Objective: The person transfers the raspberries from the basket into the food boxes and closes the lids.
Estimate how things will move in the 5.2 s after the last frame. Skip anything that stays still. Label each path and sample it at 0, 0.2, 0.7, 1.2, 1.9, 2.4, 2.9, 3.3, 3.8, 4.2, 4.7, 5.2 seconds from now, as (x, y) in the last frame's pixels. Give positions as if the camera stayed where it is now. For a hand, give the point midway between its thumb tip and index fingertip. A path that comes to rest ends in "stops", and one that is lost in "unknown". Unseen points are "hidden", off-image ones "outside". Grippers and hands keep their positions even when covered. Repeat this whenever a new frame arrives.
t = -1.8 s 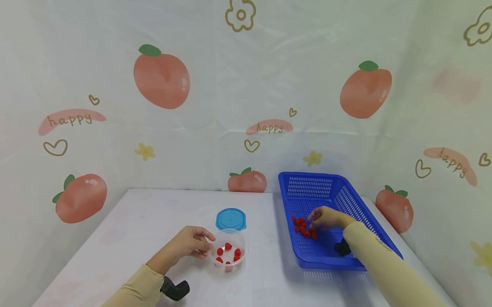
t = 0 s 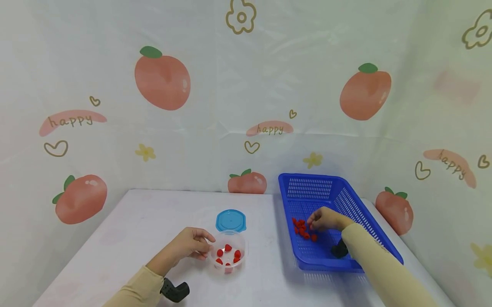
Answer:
red raspberry: (311, 227) (311, 223) (309, 214) (306, 197) (284, 197) (265, 209) (249, 231) (244, 241) (242, 243) stops
right hand: (310, 229) (309, 226) (306, 216) (304, 201) (283, 201) (261, 214) (244, 235) (239, 244) (237, 246) stops

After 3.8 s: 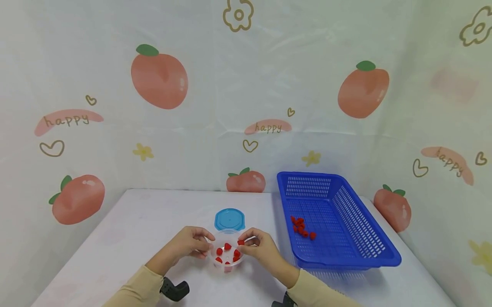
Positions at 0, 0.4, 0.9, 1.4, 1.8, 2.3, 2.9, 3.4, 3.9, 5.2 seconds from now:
red raspberry: (241, 242) (240, 242) (239, 242) (239, 242) (225, 255) stops
right hand: (236, 245) (235, 245) (234, 245) (234, 244) (233, 245) (234, 244) (250, 227) (292, 185) (306, 207) (313, 239)

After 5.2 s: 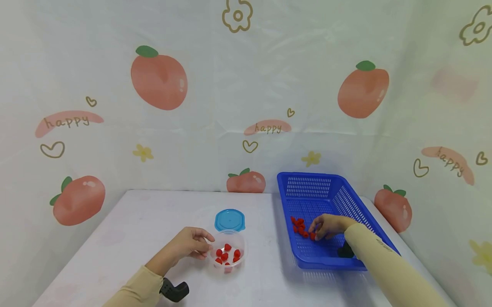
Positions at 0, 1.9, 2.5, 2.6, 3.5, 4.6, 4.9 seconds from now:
red raspberry: (312, 235) (296, 193) (273, 207) (265, 214) (242, 242) stops
right hand: (313, 239) (294, 198) (268, 212) (260, 218) (237, 247) stops

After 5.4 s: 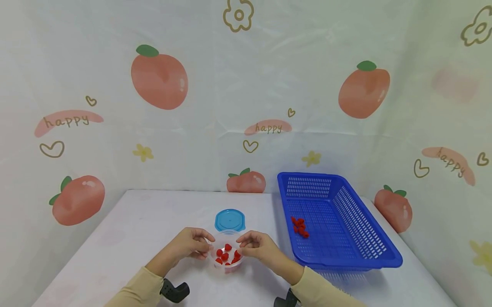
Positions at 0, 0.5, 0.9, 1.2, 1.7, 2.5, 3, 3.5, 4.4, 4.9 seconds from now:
red raspberry: (301, 222) (301, 222) (301, 222) (301, 222) (301, 222) (301, 222) (301, 222) (301, 222) (300, 220) (301, 210)
right hand: (235, 248) (236, 248) (235, 248) (236, 248) (257, 226) (305, 184) (304, 192) (299, 212) (300, 224) (300, 214)

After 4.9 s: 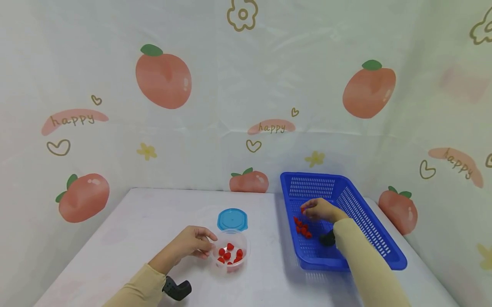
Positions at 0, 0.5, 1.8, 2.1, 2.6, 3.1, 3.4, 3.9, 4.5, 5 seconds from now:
red raspberry: (304, 211) (314, 185) (270, 203) (252, 226) (244, 240) (242, 240) (242, 241) (241, 241) (241, 241) (233, 251)
right hand: (302, 215) (312, 186) (266, 206) (247, 229) (239, 241) (237, 242) (237, 243) stops

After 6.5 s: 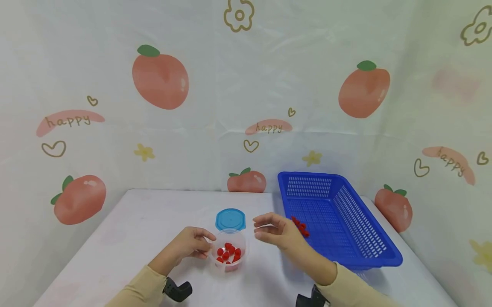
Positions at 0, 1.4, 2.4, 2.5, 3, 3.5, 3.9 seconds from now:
red raspberry: (303, 226) (303, 226) (303, 226) (302, 226) (303, 225) (303, 205) (304, 190)
right hand: (252, 228) (304, 221) (303, 230) (303, 230) (304, 229) (302, 208) (302, 193)

